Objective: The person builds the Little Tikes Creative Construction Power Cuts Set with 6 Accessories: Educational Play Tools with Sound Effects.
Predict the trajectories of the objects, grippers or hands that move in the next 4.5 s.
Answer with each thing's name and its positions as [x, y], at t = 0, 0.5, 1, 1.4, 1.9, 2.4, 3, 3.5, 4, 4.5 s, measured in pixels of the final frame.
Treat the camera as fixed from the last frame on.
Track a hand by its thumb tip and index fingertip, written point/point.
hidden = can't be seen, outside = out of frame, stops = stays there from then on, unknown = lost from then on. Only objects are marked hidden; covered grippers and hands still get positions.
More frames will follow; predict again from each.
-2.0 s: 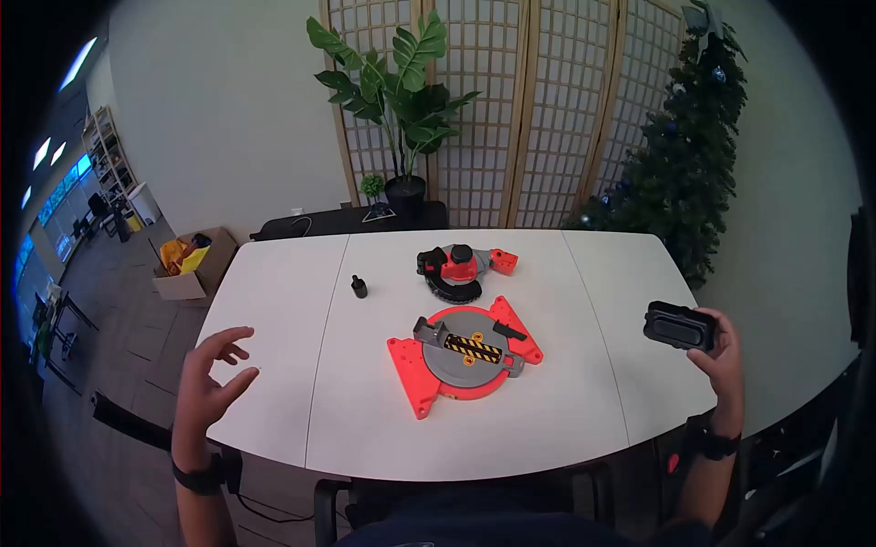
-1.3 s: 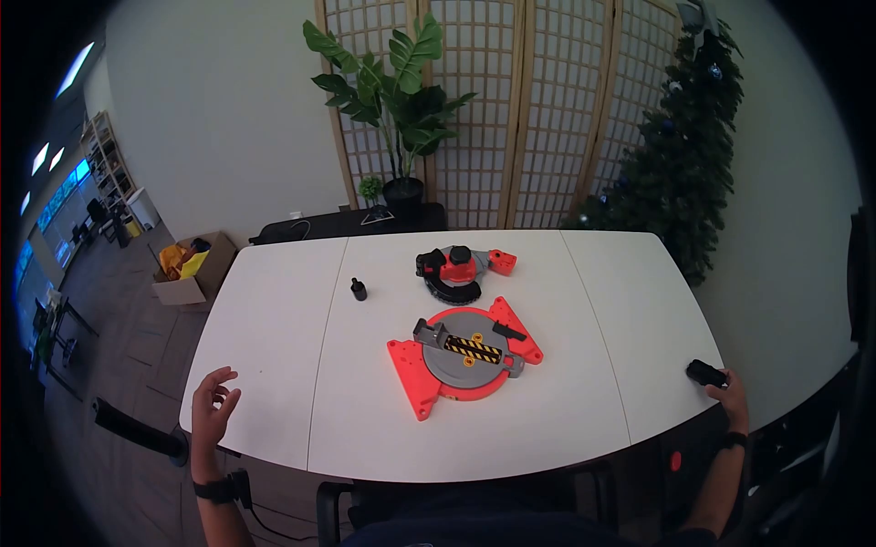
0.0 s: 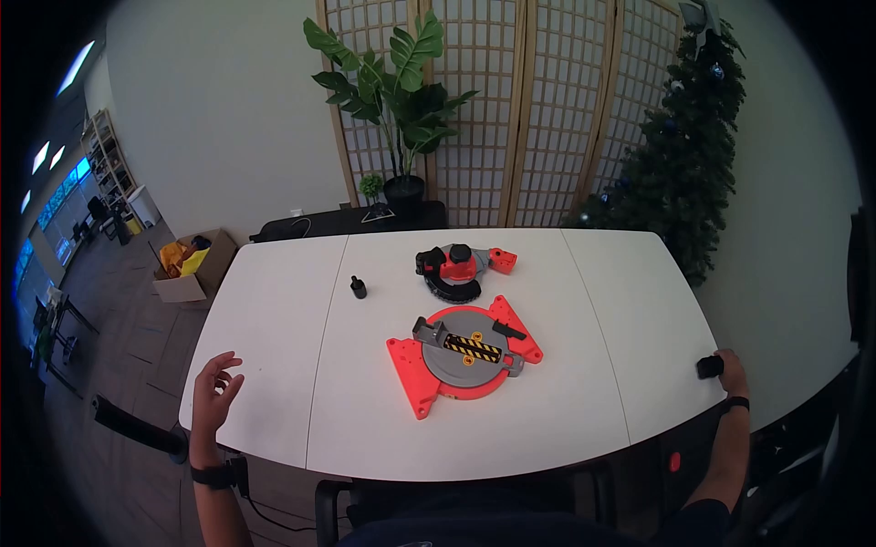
small black plastic saw fence: [441, 331] [441, 331] [441, 331] [441, 331] [441, 331] [441, 331] [441, 328] [455, 321] [374, 308] [374, 333]
left hand: [239, 377]/[232, 352] [247, 371]/[242, 345] [320, 338]/[318, 311] [392, 337]/[392, 305] [438, 391]/[417, 305] [436, 382]/[413, 301] [442, 336]/[445, 325] [448, 309]/[444, 303] [377, 291]/[382, 289] [383, 308]/[381, 306]
right hand: [722, 370]/[717, 351] [725, 354]/[725, 328] [652, 314]/[647, 296] [575, 312]/[566, 296] [512, 363]/[495, 308] [508, 370]/[489, 307] [504, 370]/[489, 310] [500, 362]/[493, 306] [506, 334]/[498, 311] [505, 328]/[499, 312]

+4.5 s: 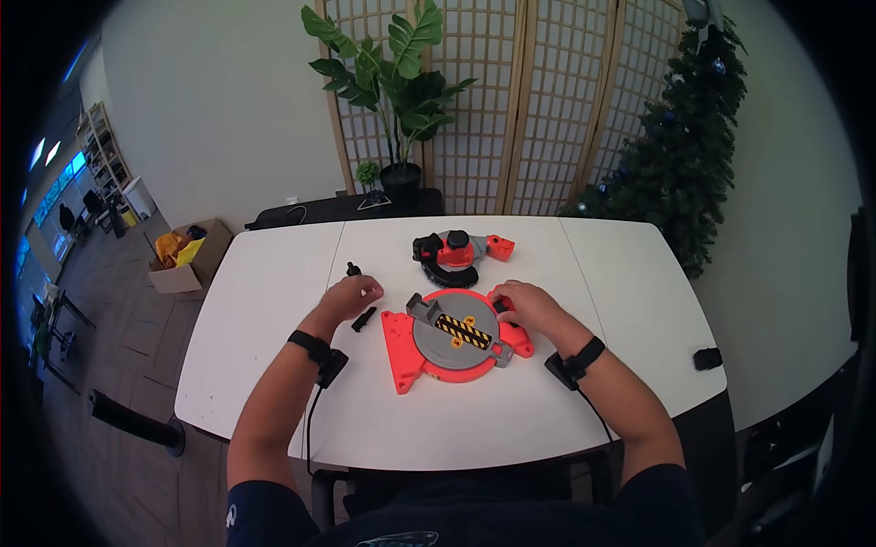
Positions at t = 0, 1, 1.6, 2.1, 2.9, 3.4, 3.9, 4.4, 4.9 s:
orange and black toy circular saw head: [454, 257] [454, 257] [456, 258] [438, 259] [416, 262] stops
small black plastic saw fence: [502, 304] hidden [546, 309] [546, 309] hidden hidden hidden hidden hidden
left hand: [378, 294]/[376, 292] [433, 315]/[411, 293] [422, 253]/[420, 232] [409, 246]/[401, 242] [410, 248]/[393, 228] [443, 311]/[427, 288] [447, 303]/[442, 276] [456, 300]/[461, 274] [457, 298]/[466, 274]
right hand: [501, 315]/[495, 298] [492, 346]/[488, 296] [500, 368]/[484, 301] [501, 369]/[487, 303] [501, 364]/[493, 299] [510, 366]/[494, 291] [525, 361]/[494, 290] [518, 355]/[498, 298] [511, 353]/[499, 304]

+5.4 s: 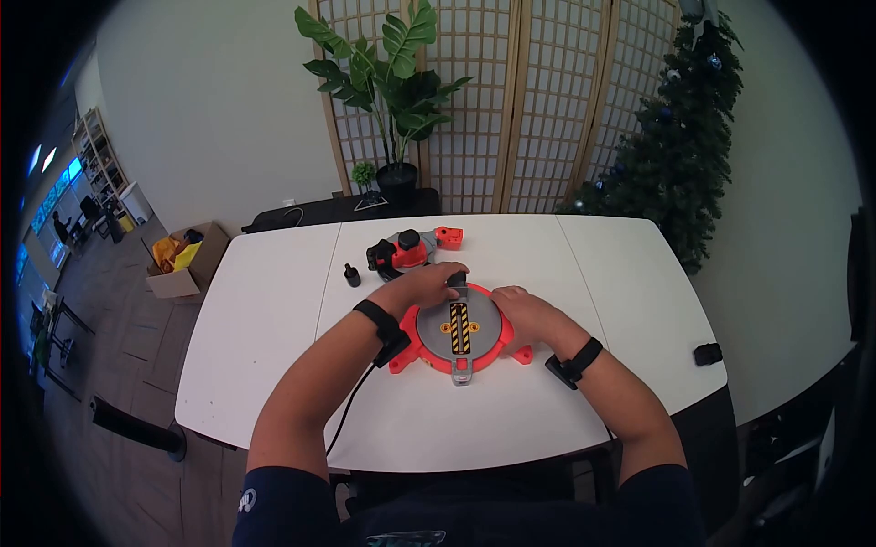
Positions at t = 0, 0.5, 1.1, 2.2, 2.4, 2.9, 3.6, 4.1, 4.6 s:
left hand: [455, 294]/[465, 269] [438, 325]/[435, 269] [426, 354]/[427, 290] stops
right hand: [509, 350]/[496, 300] [506, 351]/[492, 300] [497, 349]/[490, 292] [496, 349]/[490, 292] [496, 350]/[490, 293] [496, 349]/[490, 292] [498, 348]/[492, 291] [535, 294]/[534, 279] [544, 305]/[546, 295]

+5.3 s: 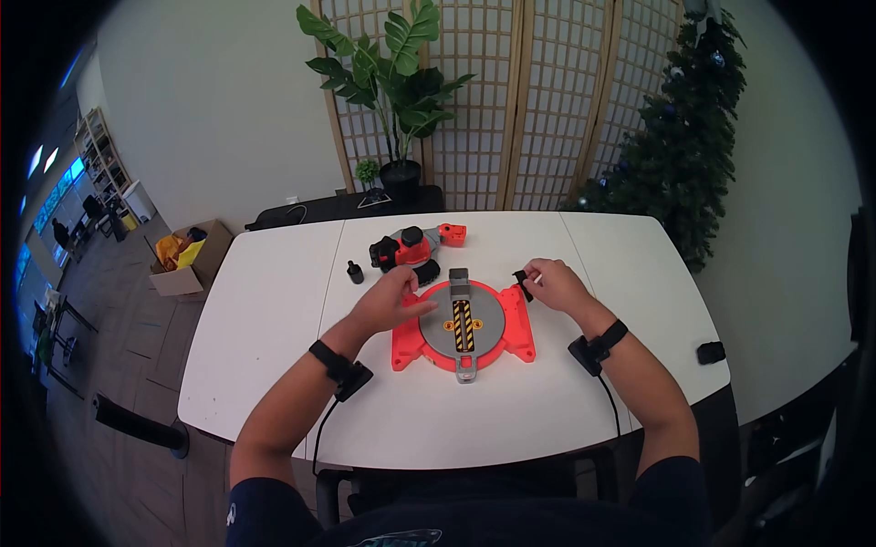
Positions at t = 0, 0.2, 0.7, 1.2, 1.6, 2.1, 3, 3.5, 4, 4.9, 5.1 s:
small black plastic saw fence: [523, 284] [489, 294] [468, 281] [468, 297] [466, 295] [495, 299] hidden hidden hidden [526, 322] [526, 322]
small black plastic saw fence: [358, 320] [358, 320] [358, 320] [358, 320] [358, 320] [358, 320] [436, 311] [459, 301] [492, 311] stops
left hand: [432, 308]/[414, 287] [437, 308]/[424, 292] [462, 294]/[457, 283] [453, 286]/[457, 286] [444, 283]/[442, 285] [358, 324]/[351, 312] [419, 312]/[426, 306] [425, 326]/[429, 293] [410, 373]/[402, 298] [412, 368]/[402, 293] unknown
right hand: [529, 282]/[526, 272] [496, 287]/[491, 271] [477, 287]/[472, 266] [475, 298]/[475, 288] [482, 302]/[476, 292] [511, 300]/[506, 294] [462, 307]/[455, 298] [476, 300]/[475, 296] [507, 309]/[507, 303] stops

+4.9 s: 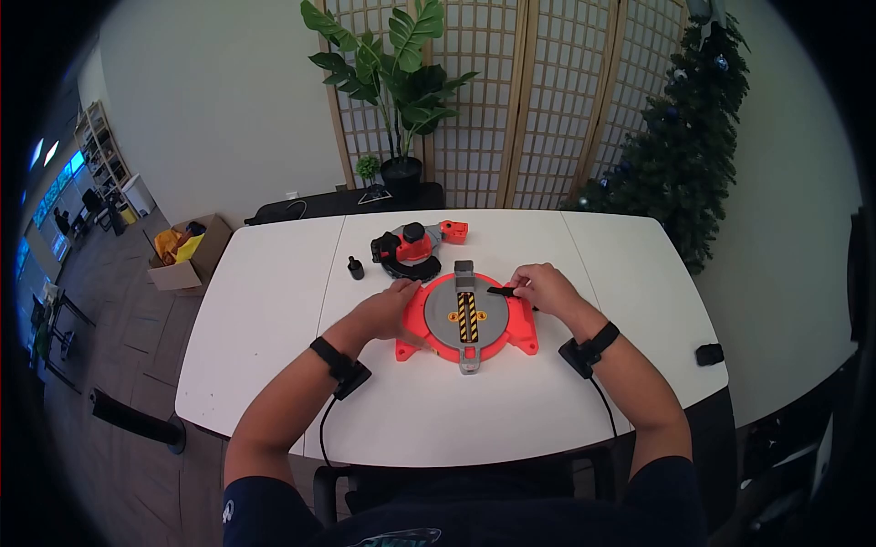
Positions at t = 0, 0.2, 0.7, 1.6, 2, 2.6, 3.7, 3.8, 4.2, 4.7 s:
small black plastic saw fence: [535, 308] [535, 308] hidden hidden hidden hidden [534, 291] [534, 292] [531, 291] [538, 272]
right hand: [517, 290]/[516, 284] [518, 289]/[515, 284] [518, 292]/[516, 288] [517, 295]/[515, 291] [516, 296]/[515, 292] [518, 294]/[514, 291] [538, 298]/[531, 277] [537, 303]/[530, 279] [532, 306]/[527, 283] [534, 278]/[540, 269]

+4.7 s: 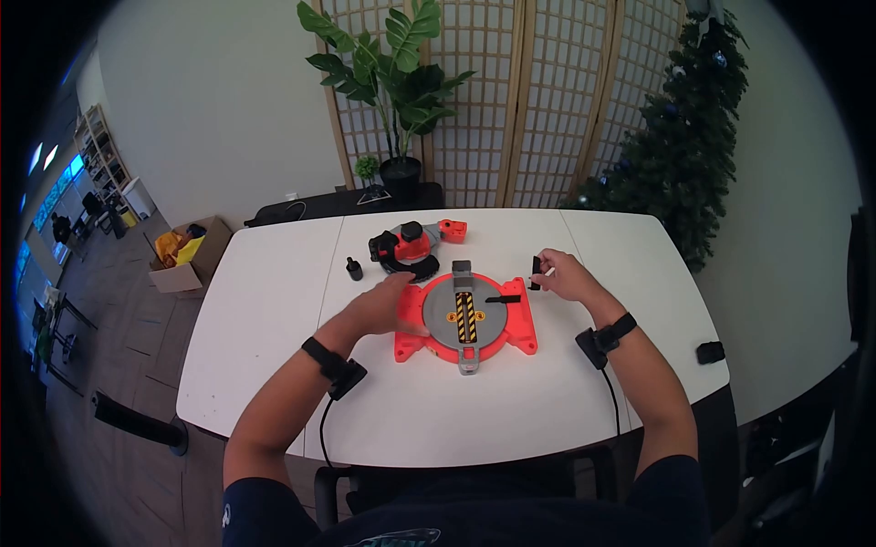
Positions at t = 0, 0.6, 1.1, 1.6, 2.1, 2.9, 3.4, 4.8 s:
small black plastic saw fence: [537, 272] [476, 283] [465, 292] [429, 291] [428, 299] stops
left hand: [425, 333]/[412, 274] [459, 288]/[467, 284] [455, 291]/[456, 290] [420, 287]/[418, 285] [419, 295]/[416, 292] [419, 302]/[414, 292] stops
right hand: [532, 279]/[538, 269] [482, 282]/[475, 278] [478, 289]/[473, 282] [516, 295]/[508, 289] [522, 288]/[509, 289] [517, 293]/[507, 289] stops

